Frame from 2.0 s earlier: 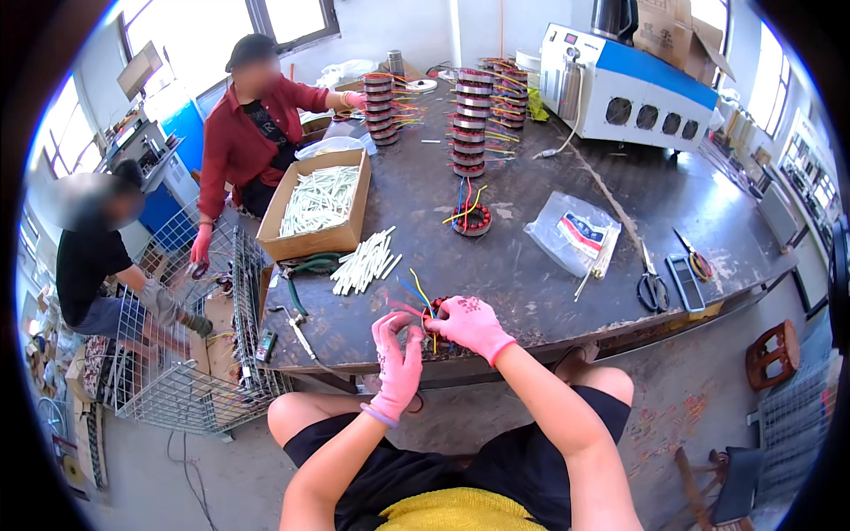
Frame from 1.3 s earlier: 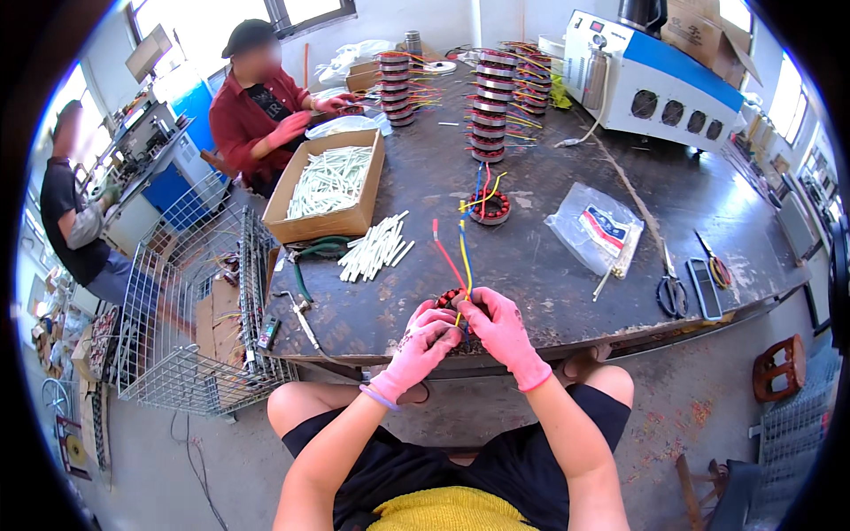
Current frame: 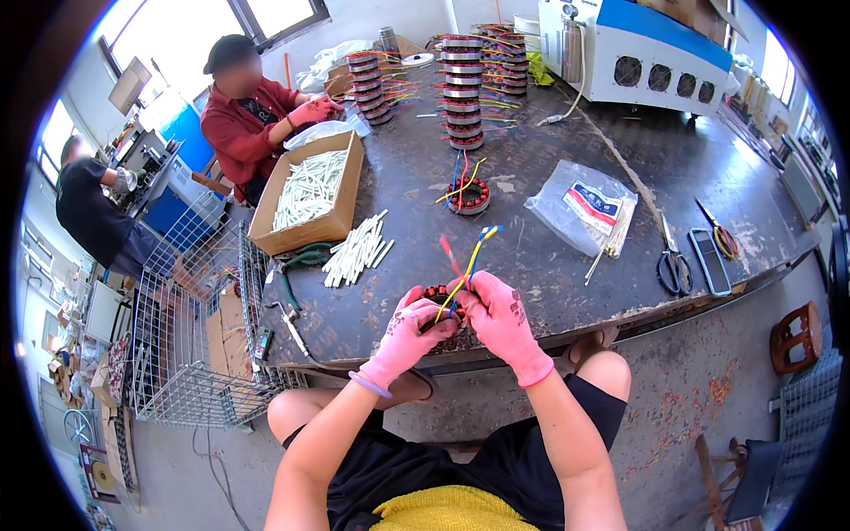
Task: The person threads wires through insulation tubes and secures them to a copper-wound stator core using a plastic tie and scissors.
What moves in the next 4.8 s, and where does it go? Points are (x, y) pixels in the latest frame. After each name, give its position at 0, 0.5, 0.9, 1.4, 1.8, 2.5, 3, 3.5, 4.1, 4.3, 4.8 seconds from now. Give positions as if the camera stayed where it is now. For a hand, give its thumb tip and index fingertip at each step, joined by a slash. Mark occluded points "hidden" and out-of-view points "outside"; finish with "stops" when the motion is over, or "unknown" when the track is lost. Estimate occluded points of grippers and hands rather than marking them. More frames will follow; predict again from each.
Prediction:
copper-wound stator core with colored wires: (441, 312) (442, 311) (443, 310) (448, 312) (448, 317) (451, 317) (445, 317) (448, 314) (445, 318) (448, 315) (415, 310)
left hand: (452, 331)/(450, 322) (451, 323)/(452, 315) (461, 326)/(460, 315) (461, 322)/(462, 312) (435, 268)/(452, 261) (448, 288)/(463, 296) (424, 282)/(450, 272) (451, 284)/(462, 282) (454, 286)/(471, 292) (464, 281)/(481, 287) (461, 303)/(482, 297)
right hand: (463, 294)/(457, 288) (476, 287)/(468, 277) (471, 282)/(459, 279) (475, 275)/(467, 265) (475, 271)/(467, 255) (439, 271)/(445, 271) (441, 264)/(440, 262) (445, 245)/(440, 237) (454, 236)/(443, 229) (457, 232)/(455, 223) (475, 152)/(456, 171)

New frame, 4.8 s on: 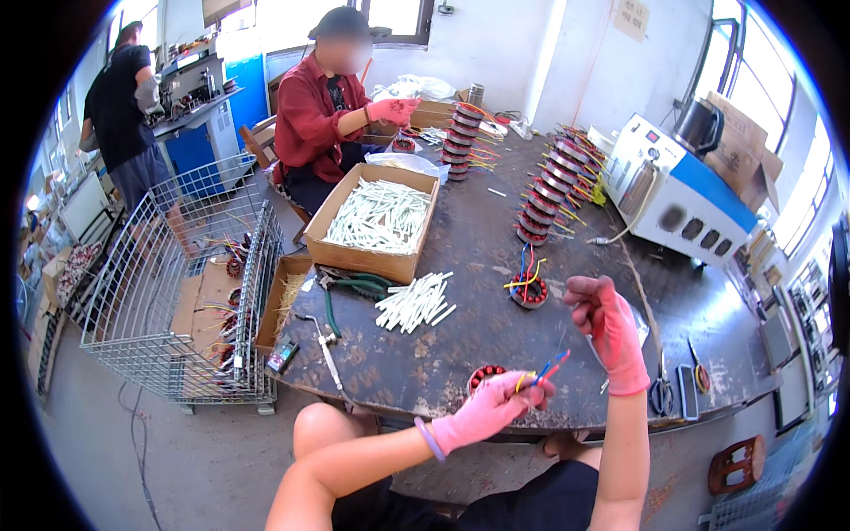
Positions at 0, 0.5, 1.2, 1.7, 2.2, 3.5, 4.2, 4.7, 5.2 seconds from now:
copper-wound stator core with colored wires: (489, 384) (500, 391) (492, 392) (489, 385) (493, 388) (512, 393) (507, 398) stops
white insulation tube: hidden hidden hidden hidden (427, 191) (548, 354) (610, 304) (603, 302) (542, 329)
white insulation tube: hidden hidden hidden hidden (434, 187) (554, 364) (616, 326) (609, 322) (608, 339)
white insulation tube: hidden hidden hidden hidden (437, 185) (558, 368) (636, 329) (629, 325) (625, 345)
left hand: (538, 391)/(550, 389) (487, 379)/(502, 374) (489, 393)/(497, 377) (491, 376)/(507, 368) (493, 369)/(511, 371) (522, 354)/(531, 356) (528, 365)/(537, 360) stops
right hand: (602, 281)/(570, 283) (392, 233)/(402, 233) (394, 236)/(400, 227) (394, 219)/(399, 219) (416, 205)/(416, 209) (539, 358)/(537, 358) (596, 309)/(585, 309) (589, 313)/(586, 313) (606, 319)/(580, 328)

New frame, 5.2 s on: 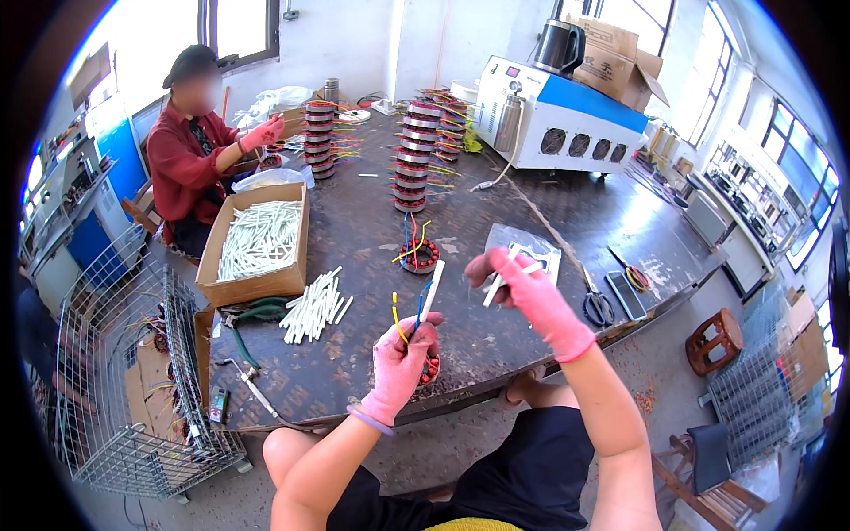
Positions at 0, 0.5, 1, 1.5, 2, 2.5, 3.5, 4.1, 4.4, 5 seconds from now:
white insulation tube: (433, 289) (430, 289) (443, 286) (433, 345) (425, 355) (429, 358) (436, 360) hidden hidden hidden
white insulation tube: (501, 275) (487, 294) (470, 285) (446, 355) (432, 364) (431, 366) (507, 325) (435, 275) (429, 285) (427, 300)
white insulation tube: (522, 273) (507, 299) (487, 287) (453, 358) (435, 368) (434, 374) (524, 342) (472, 287) (465, 297) (455, 309)
left hand: (427, 330)/(435, 319) (428, 328)/(436, 319) (429, 324)/(440, 317) (428, 333)/(442, 314) (432, 314)/(442, 312) (440, 321)/(452, 315) (422, 336)/(429, 323) (434, 343)/(438, 337) (437, 343)/(437, 337) (433, 346)/(431, 339)
right hand: (489, 255)/(469, 275) (476, 282)/(460, 268) (440, 292)/(438, 287) (435, 358)/(439, 347) (430, 369)/(431, 358) (430, 371)/(429, 358) (494, 327)/(488, 320) (418, 294)/(425, 283) (415, 306)/(418, 294) (411, 322)/(421, 315)

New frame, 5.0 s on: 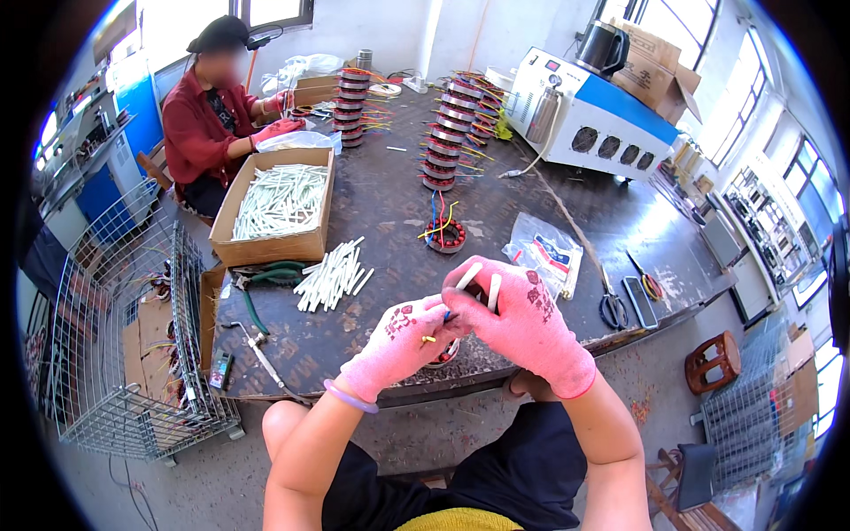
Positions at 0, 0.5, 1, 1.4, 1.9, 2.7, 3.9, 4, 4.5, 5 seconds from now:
white insulation tube: (466, 279) (474, 290) (464, 313) (458, 328) (451, 344) hidden hidden hidden hidden hidden
white insulation tube: (494, 292) (497, 305) (472, 336) (475, 341) (469, 348) (455, 359) (549, 268) (545, 266) (488, 294) (451, 345)
left hand: (459, 328)/(457, 321) (448, 345)/(450, 336) (465, 328)/(477, 298) (491, 311)/(497, 304) (481, 297)/(491, 292) (477, 308)/(490, 306) (453, 335)/(470, 327) (460, 337)/(472, 327) (461, 343)/(471, 323) (458, 305)/(479, 299)
right hand: (448, 300)/(458, 294) (462, 307)/(475, 305) (448, 339)/(457, 329) (458, 348)/(467, 343) (450, 353)/(459, 347) (445, 356)/(452, 347) (517, 284)/(514, 273) (512, 286)/(509, 277) (470, 319)/(474, 312) (443, 354)/(455, 350)

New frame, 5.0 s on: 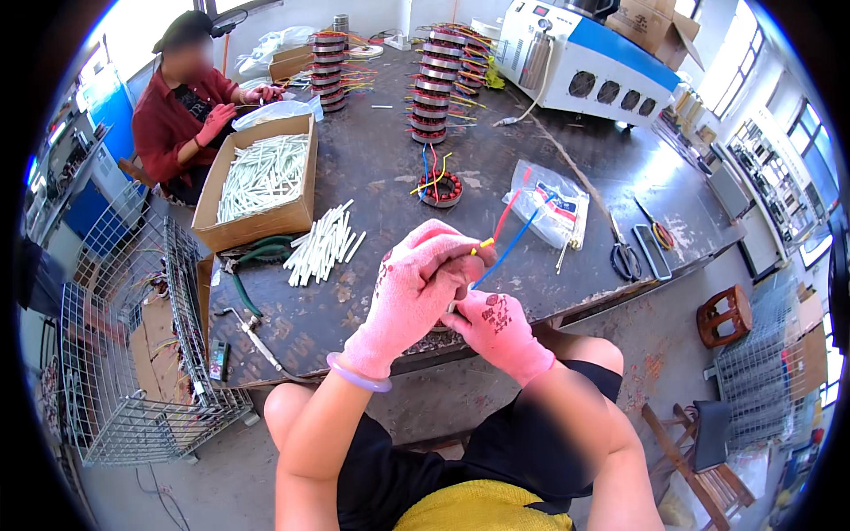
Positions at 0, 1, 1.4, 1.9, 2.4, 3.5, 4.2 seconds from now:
copper-wound stator core with colored wires: (441, 313) (421, 305) (426, 311) (432, 306) (450, 305) stops
white insulation tube: hidden (444, 302) (442, 303) (454, 300) hidden (470, 297) (470, 297)
white insulation tube: hidden (435, 310) (433, 310) (457, 299) hidden (473, 290) (473, 290)
white insulation tube: (453, 307) (417, 290) (427, 287) (412, 293) (450, 298) (454, 304) (454, 304)
thin white insulation tube: hidden hidden hidden hidden hidden (356, 239) (419, 367)
left hand: (454, 262)/(477, 254) (416, 311)/(424, 299) (415, 300)/(416, 293) (432, 310)/(430, 305) (440, 274)/(450, 271) (362, 238)/(359, 221) (424, 373)/(423, 358)
right hand: (445, 318)/(457, 311) (441, 337)/(445, 297) (443, 340)/(446, 300) (456, 331)/(452, 298) (451, 314)/(453, 297) (457, 369)/(457, 348) (427, 390)/(416, 395)

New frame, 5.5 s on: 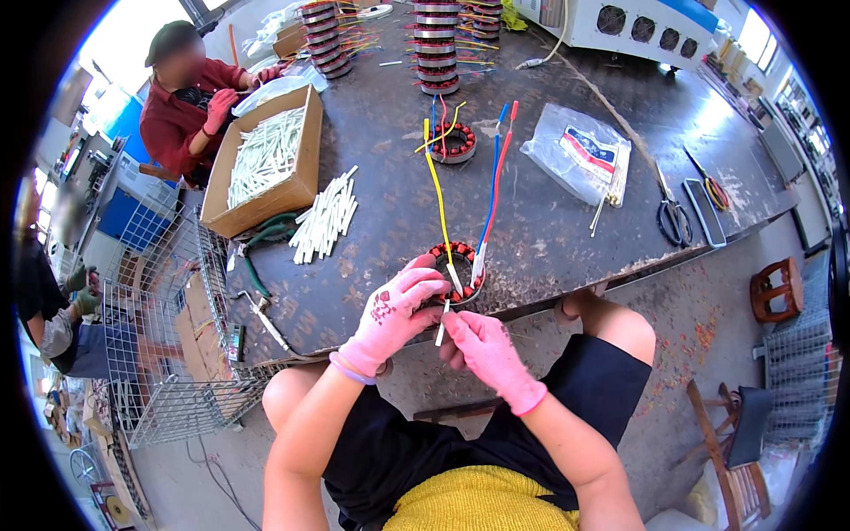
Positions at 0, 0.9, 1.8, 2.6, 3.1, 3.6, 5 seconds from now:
copper-wound stator core with colored wires: (454, 273) (439, 283) (448, 287) stops
white insulation tube: (475, 271) (455, 285) (466, 296) (483, 297) (491, 300) (468, 290) hidden
white insulation tube: (481, 260) (462, 277) (474, 286) (470, 299) (467, 303) (464, 299) hidden
white insulation tube: (456, 279) (436, 291) (447, 294) (446, 300) (444, 303) (445, 303) hidden
thin white insulation tube: (442, 325) (440, 272) (440, 300) hidden hidden hidden hidden
left hand: (438, 310)/(447, 289) (430, 306)/(436, 250) (441, 320)/(429, 292) (437, 323)/(438, 299) (433, 321)/(438, 300) (434, 321)/(438, 299) (431, 314)/(429, 304)
right hand: (447, 320)/(442, 338) (464, 294)/(468, 264) (452, 293)/(447, 285) (462, 299)/(455, 297) (464, 295)/(457, 289) (477, 304)/(476, 291) (460, 318)/(456, 299)

